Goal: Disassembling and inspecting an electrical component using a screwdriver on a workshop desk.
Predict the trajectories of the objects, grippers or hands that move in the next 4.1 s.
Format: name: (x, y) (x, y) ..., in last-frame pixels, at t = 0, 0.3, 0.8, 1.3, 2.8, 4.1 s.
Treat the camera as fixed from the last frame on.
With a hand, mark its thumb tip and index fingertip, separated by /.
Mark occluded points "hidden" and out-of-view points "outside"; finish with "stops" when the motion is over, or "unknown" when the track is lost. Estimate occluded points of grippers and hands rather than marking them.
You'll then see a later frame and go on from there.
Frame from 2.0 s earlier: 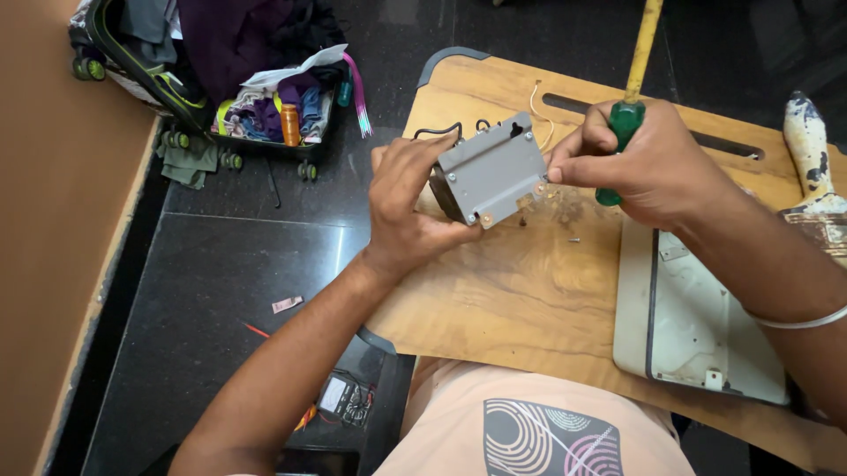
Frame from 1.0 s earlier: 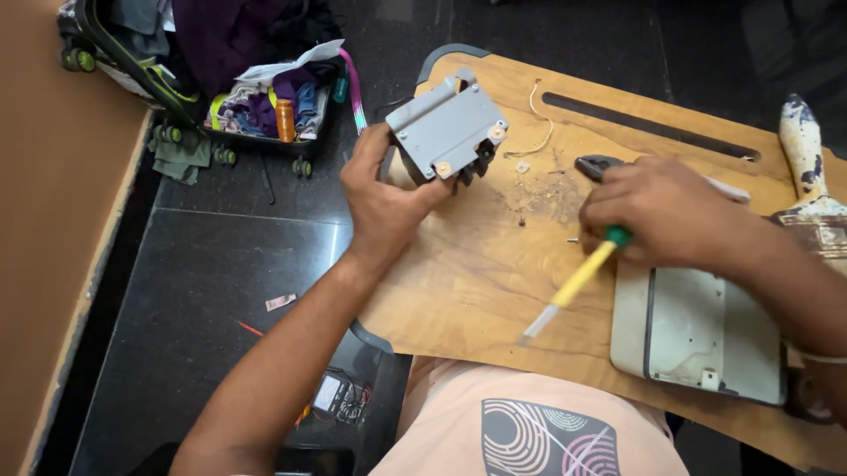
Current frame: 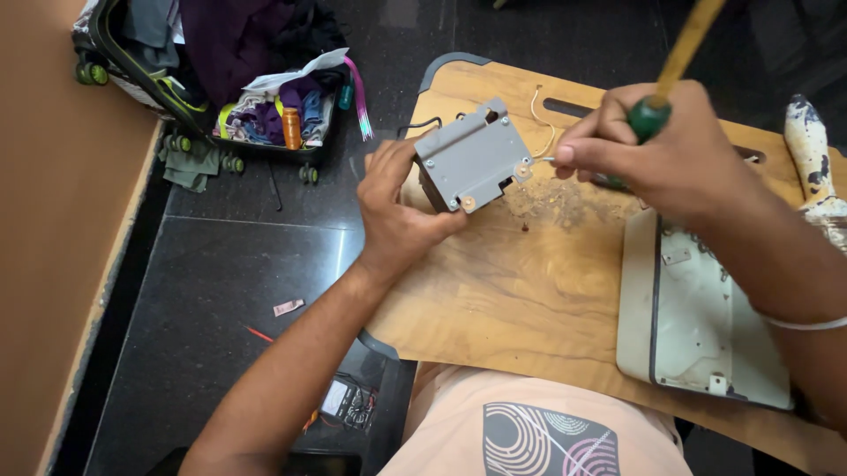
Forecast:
yellow screwdriver with green handle: (671, 73) (640, 75) (624, 75) (622, 80) (638, 107) (589, 137)
small silver screw: (545, 159) (534, 166) (535, 168) (530, 166) stops
right hand: (569, 149)/(630, 157) (549, 155)/(615, 159) (546, 157)/(604, 163) (541, 155)/(595, 159) (542, 160)/(595, 170) (536, 162)/(564, 165)

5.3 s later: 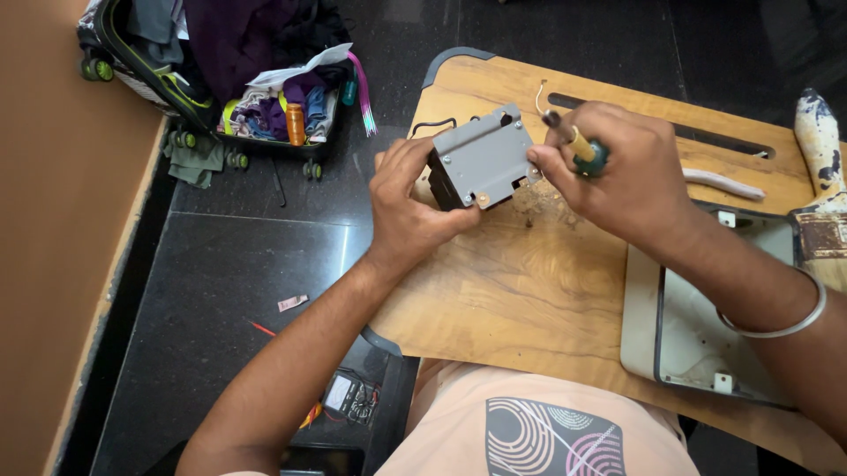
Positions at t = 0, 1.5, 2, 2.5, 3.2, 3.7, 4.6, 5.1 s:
yellow screwdriver with green handle: (578, 144) (729, 135) (617, 139) (571, 140) (553, 193) (553, 183) (578, 170) (554, 179)
small silver screw: hidden (539, 159) (544, 166) (543, 175) (544, 176) hidden hidden hidden
left hand: (473, 207)/(450, 138) (470, 205)/(442, 143) (472, 212)/(449, 145) (474, 214)/(454, 147) (487, 216)/(456, 147) (471, 214)/(454, 152) stops
right hand: (531, 155)/(556, 145) (781, 146)/(780, 131) (591, 182)/(598, 157) (551, 183)/(554, 165) (586, 179)/(552, 165) (583, 179)/(551, 164) (570, 182)/(572, 161) (583, 186)/(559, 163)

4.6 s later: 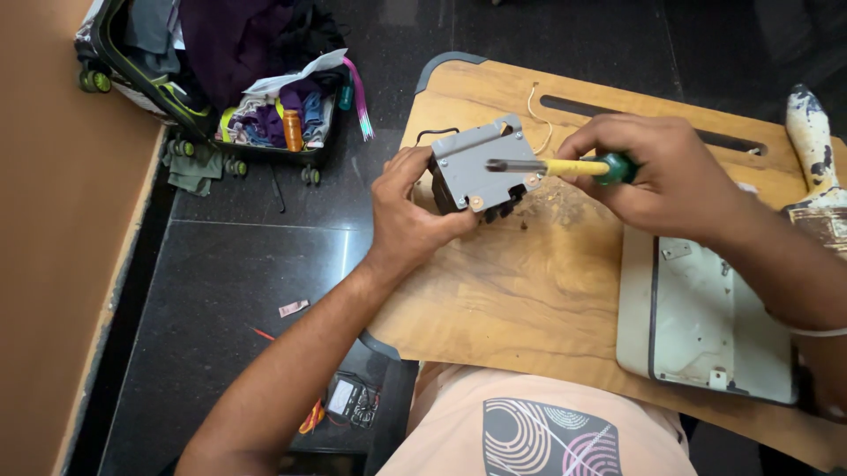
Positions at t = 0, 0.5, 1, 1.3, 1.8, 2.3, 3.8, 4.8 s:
yellow screwdriver with green handle: (573, 168) (549, 177) (544, 180) (545, 184) (544, 185) (532, 201) (530, 175) (542, 185)
left hand: (468, 211)/(448, 156) (471, 213)/(447, 155) (470, 215)/(448, 155) (471, 215)/(450, 156) (471, 216)/(450, 157) (482, 222)/(449, 157) (470, 214)/(446, 156) (468, 216)/(445, 157)
right hand: (565, 180)/(566, 159) (578, 184)/(553, 162) (577, 181)/(551, 162) (582, 183)/(553, 165) (577, 184)/(554, 165) (590, 186)/(552, 168) (559, 183)/(554, 160) (564, 185)/(549, 165)

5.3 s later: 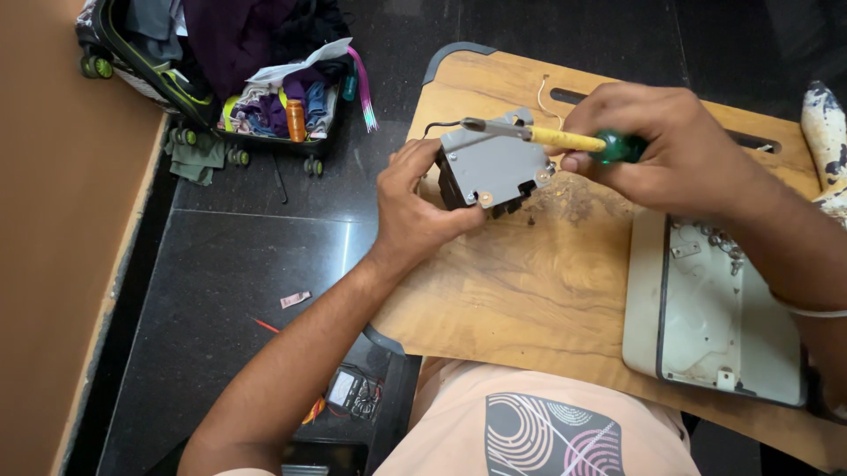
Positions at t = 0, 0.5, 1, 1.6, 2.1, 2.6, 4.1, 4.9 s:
electrical component with grey metal plate: (490, 164) (492, 166) (499, 182) (494, 178) (497, 181) (496, 180) (504, 186) (493, 178)
yellow screwdriver with green handle: (569, 140) (549, 198) (566, 270) (578, 257) (568, 258) (581, 252) (572, 259) (685, 192)
small silver screw: (551, 168) (552, 174) (552, 182) (551, 192) (551, 197) (551, 193) (558, 202) (542, 177)
left hand: (476, 206)/(452, 148) (483, 210)/(460, 148) (481, 222)/(467, 155) (478, 218)/(462, 154) (477, 221)/(466, 154) (476, 222)/(465, 156) (483, 227)/(477, 152) (492, 221)/(470, 152)
right hand: (566, 170)/(565, 156) (566, 185)/(560, 164) (556, 201)/(563, 176) (566, 196)/(560, 180) (556, 203)/(563, 179) (573, 206)/(558, 191) (570, 213)/(573, 185) (745, 221)/(745, 198)

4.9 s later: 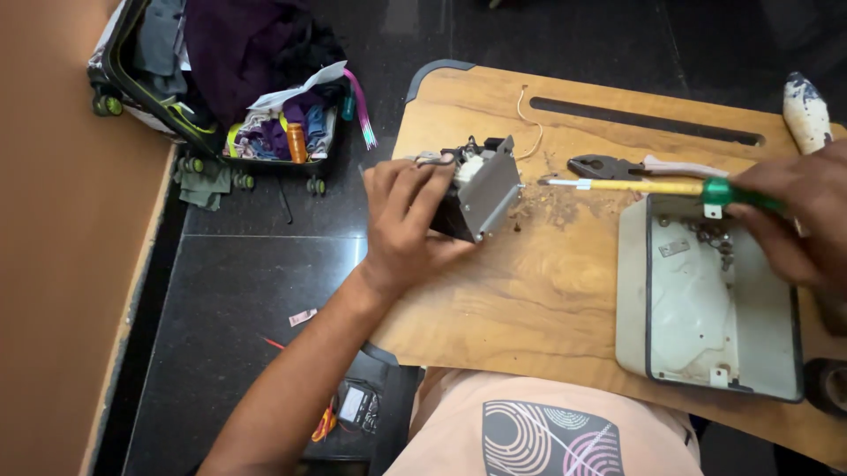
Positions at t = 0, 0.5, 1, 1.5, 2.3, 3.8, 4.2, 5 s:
electrical component with grey metal plate: (474, 189) (477, 192) (480, 195) (479, 196) (482, 201) stops
yellow screwdriver with green handle: (672, 188) (659, 199) (666, 198) (659, 202) (661, 199) (658, 216) (661, 210) (660, 219)
small silver screw: (521, 185) (523, 187) (525, 191) (524, 193) (527, 200) stops
left hand: (478, 232)/(448, 166) (481, 230)/(458, 170) (483, 232)/(460, 171) (487, 235)/(459, 173) stops
right hand: (734, 213)/(732, 190) (714, 224)/(719, 198) (719, 226)/(723, 196) (714, 225)/(719, 201) (731, 223)/(714, 204) (703, 242)/(705, 209) (696, 226)/(711, 201) (682, 258)/(701, 206)

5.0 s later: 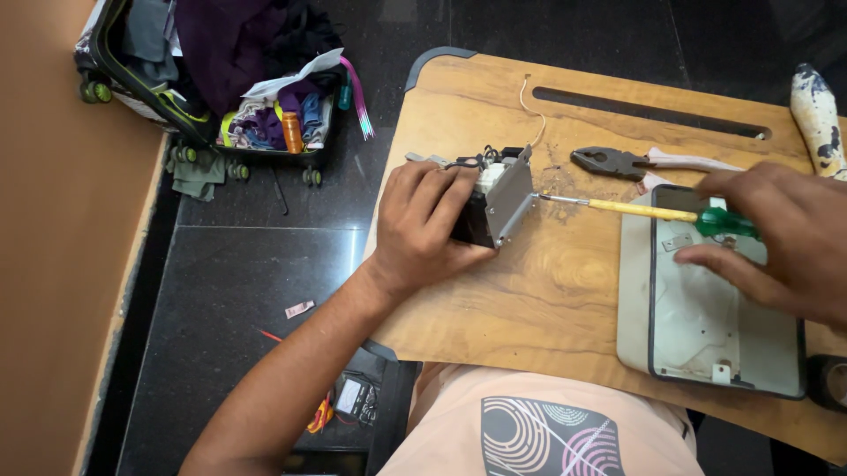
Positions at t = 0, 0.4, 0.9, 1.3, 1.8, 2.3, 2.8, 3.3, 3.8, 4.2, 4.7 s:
right hand: (688, 254)/(710, 201) (696, 229)/(713, 203) (697, 234)/(721, 206) (708, 240)/(720, 209) (714, 256)/(726, 212) (694, 259)/(717, 204) (703, 228)/(707, 189) (716, 221)/(730, 191) (717, 220)/(733, 190) (695, 248)/(719, 204) (715, 211)/(712, 183)

